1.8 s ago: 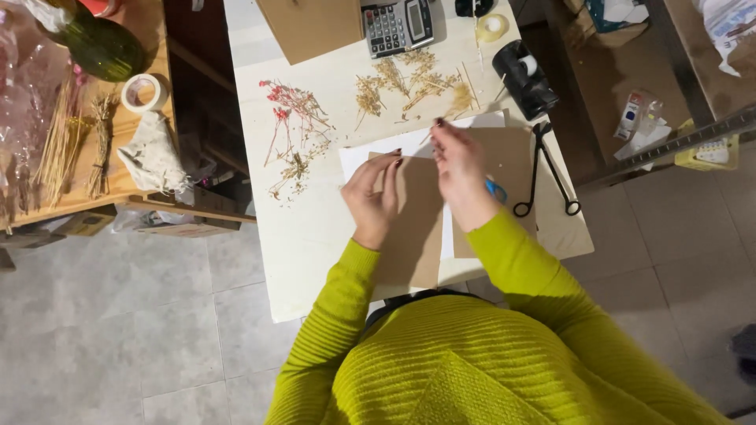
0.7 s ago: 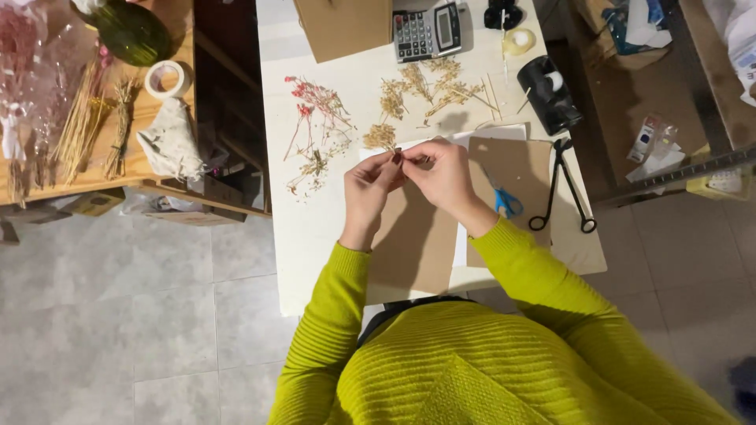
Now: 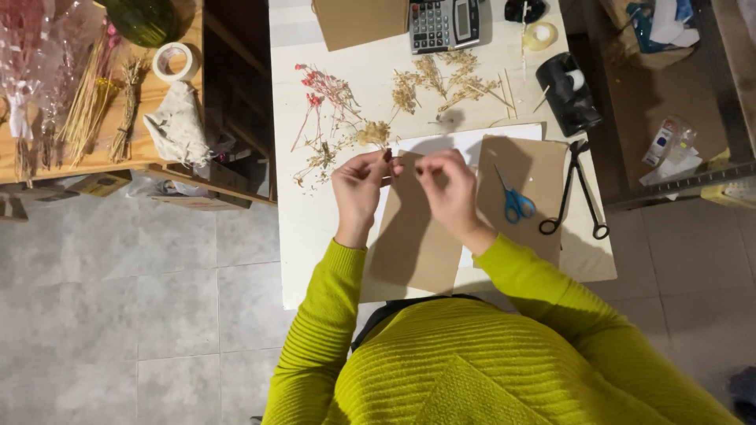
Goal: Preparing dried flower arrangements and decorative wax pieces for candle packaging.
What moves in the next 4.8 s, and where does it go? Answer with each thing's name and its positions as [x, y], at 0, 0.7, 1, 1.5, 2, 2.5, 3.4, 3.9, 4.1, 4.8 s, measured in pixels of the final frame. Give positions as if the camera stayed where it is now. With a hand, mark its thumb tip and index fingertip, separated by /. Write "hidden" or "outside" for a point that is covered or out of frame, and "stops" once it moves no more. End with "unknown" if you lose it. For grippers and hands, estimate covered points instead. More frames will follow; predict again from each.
beige dried flower sprig: [376, 136] [396, 145] [398, 149] [449, 124] [472, 131] [433, 175] [417, 166] [422, 162] stops
left hand: [383, 157]/[389, 154] [397, 169]/[394, 163] [404, 172]/[400, 164] [394, 167]/[396, 161] [365, 131]/[363, 127] [427, 218]/[422, 181] [422, 231]/[405, 196] [371, 182]/[374, 177] [297, 119]/[296, 112] [300, 100]/[294, 93]
right hand: [416, 172]/[418, 166] [408, 170]/[403, 159] [412, 172]/[409, 164] [442, 143]/[438, 146] [477, 152]/[475, 147] [443, 185]/[440, 180] [424, 175]/[425, 171] [424, 173]/[428, 168] stops

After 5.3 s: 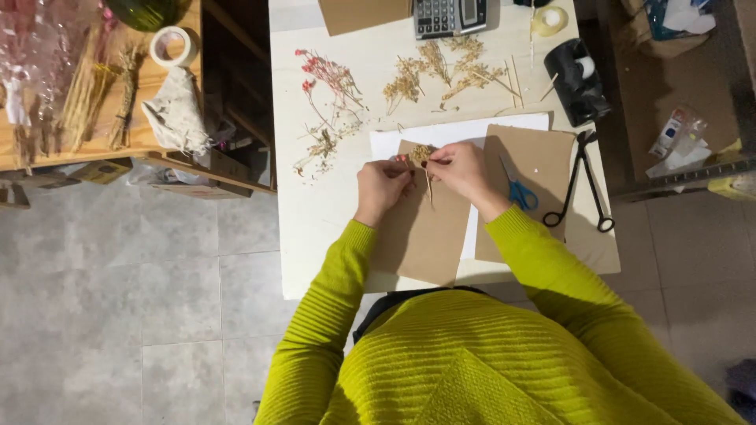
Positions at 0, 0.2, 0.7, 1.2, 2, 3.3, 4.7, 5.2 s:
red dried flower sprig: [402, 159] [402, 159] [405, 159] [419, 158] [420, 158] [380, 162] [417, 150] [419, 149]
left hand: [408, 172]/[407, 171] [410, 170]/[408, 169] [410, 169]/[405, 169] [417, 165]/[418, 161] [415, 164]/[414, 161] [388, 171]/[381, 176] [408, 175]/[411, 163] [411, 182]/[419, 166]
right hand: [428, 163]/[430, 161] [424, 162]/[428, 159] [429, 161]/[432, 156] [431, 164]/[431, 155] [429, 161]/[431, 153] [423, 162]/[428, 148] [421, 175]/[426, 171] [462, 183]/[462, 174]

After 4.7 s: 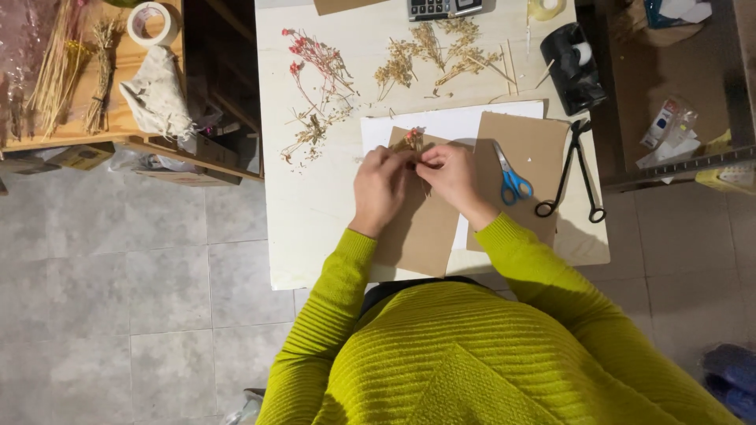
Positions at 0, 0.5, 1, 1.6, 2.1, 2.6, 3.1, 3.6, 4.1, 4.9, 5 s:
red dried flower sprig: [412, 138] [415, 137] [413, 139] [413, 139] [413, 139] [413, 139] [413, 139] [411, 146] [466, 185] [476, 195] [482, 198]
left hand: [403, 164]/[407, 152] [406, 172]/[415, 154] [399, 173]/[404, 158] [403, 177]/[402, 171] [404, 170]/[403, 169] [518, 185]/[527, 172] [413, 170]/[404, 172] [415, 178]/[416, 173] [463, 239]/[471, 237] [457, 239]/[463, 226] [456, 235]/[460, 224]
right hand: [417, 164]/[422, 160] [459, 173]/[459, 164] [489, 188]/[487, 179] [419, 170]/[414, 163] [502, 156]/[499, 146] [631, 105]/[633, 95] [453, 188]/[447, 182] [434, 167]/[432, 162] [482, 212]/[476, 199] [479, 229]/[485, 203] [477, 229]/[483, 204]

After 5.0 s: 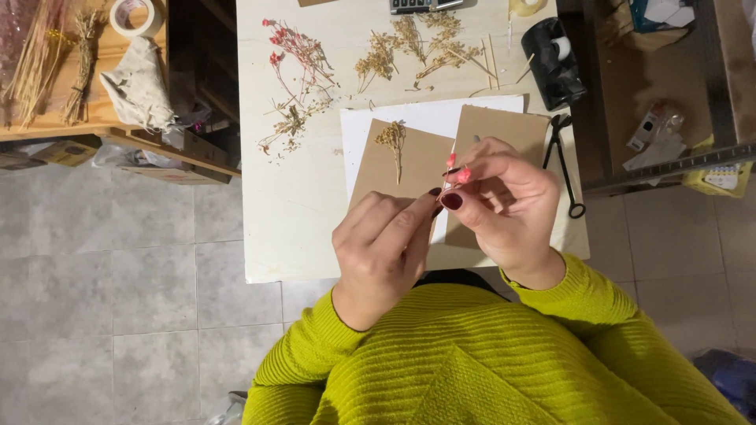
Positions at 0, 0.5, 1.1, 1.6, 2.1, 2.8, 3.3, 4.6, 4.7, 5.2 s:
red dried flower sprig: [455, 174] [458, 182] [401, 143] [345, 132] [375, 144] [366, 141] [397, 125] [403, 126] stops
left hand: [428, 208]/[429, 194] [422, 213]/[429, 201] [392, 193]/[401, 188] [351, 170]/[355, 164] [385, 167]/[378, 166] [381, 164]/[378, 162] [390, 152]/[388, 149] [386, 155]/[376, 157] [382, 158]/[380, 155] [398, 170]/[395, 154]
right hand: [447, 202]/[453, 177] [455, 193]/[461, 186] [443, 32]/[433, 28] [411, 25]/[430, 15] [401, 162]/[405, 157] [402, 158]/[404, 153] [408, 162]/[408, 152] [411, 158]/[409, 154] [417, 159]/[416, 155] [412, 160]/[409, 159]

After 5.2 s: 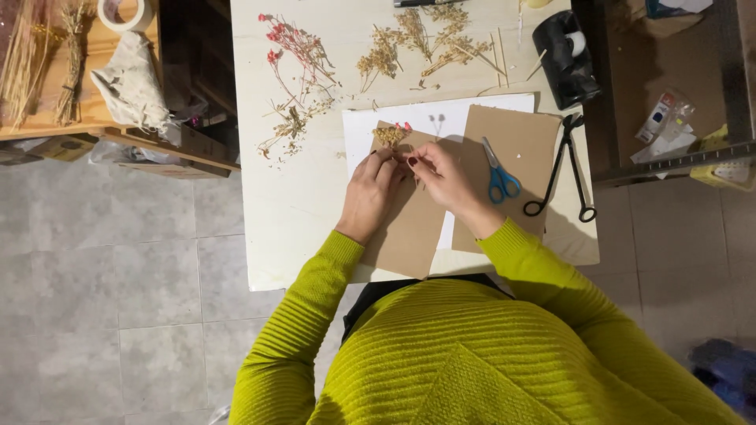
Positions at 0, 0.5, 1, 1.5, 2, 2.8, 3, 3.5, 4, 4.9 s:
red dried flower sprig: [404, 130] [395, 134] [379, 145] [392, 143] [388, 140] [386, 144] [384, 143] [379, 146] stops
left hand: [398, 175]/[395, 159] [401, 178]/[394, 164] [400, 175]/[395, 161] [394, 184]/[395, 163] [380, 188]/[387, 155] [390, 186]/[395, 163] [388, 189]/[397, 164] [394, 169]/[400, 160] [580, 119]/[584, 104] [565, 112]/[575, 94]
right hand: [412, 163]/[409, 161] [411, 155]/[411, 148] [408, 161]/[405, 149] [405, 167]/[405, 155] [402, 171]/[397, 158] [411, 178]/[406, 172] [422, 177]/[416, 168] [584, 143]/[579, 131] [568, 71]/[566, 75] [578, 117]/[576, 119]

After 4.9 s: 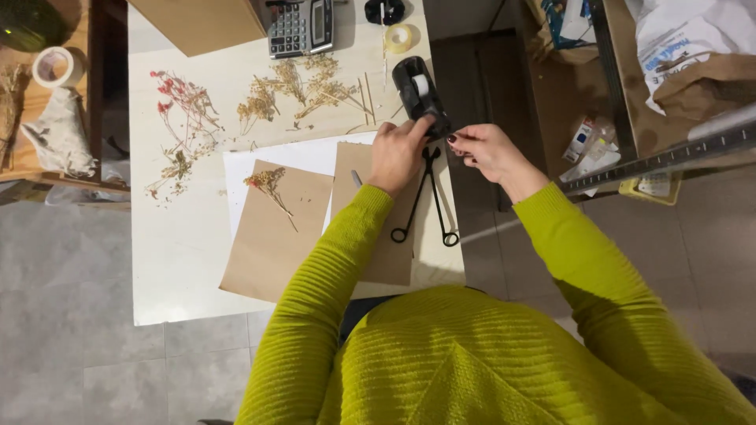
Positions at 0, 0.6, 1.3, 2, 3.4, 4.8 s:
strip of clear tape: [444, 135] [481, 147] [318, 200] [174, 238] [273, 195] [272, 194]
left hand: [424, 140]/[426, 123] [420, 145]/[442, 123] [308, 220]/[306, 215] [136, 257]/[126, 258] [257, 202]/[255, 204] [259, 196]/[250, 202]
right hand: [452, 141]/[450, 143] [487, 148]/[486, 147] [327, 192]/[331, 189] [216, 240]/[224, 229] [290, 192]/[295, 190] [285, 192]/[296, 193]

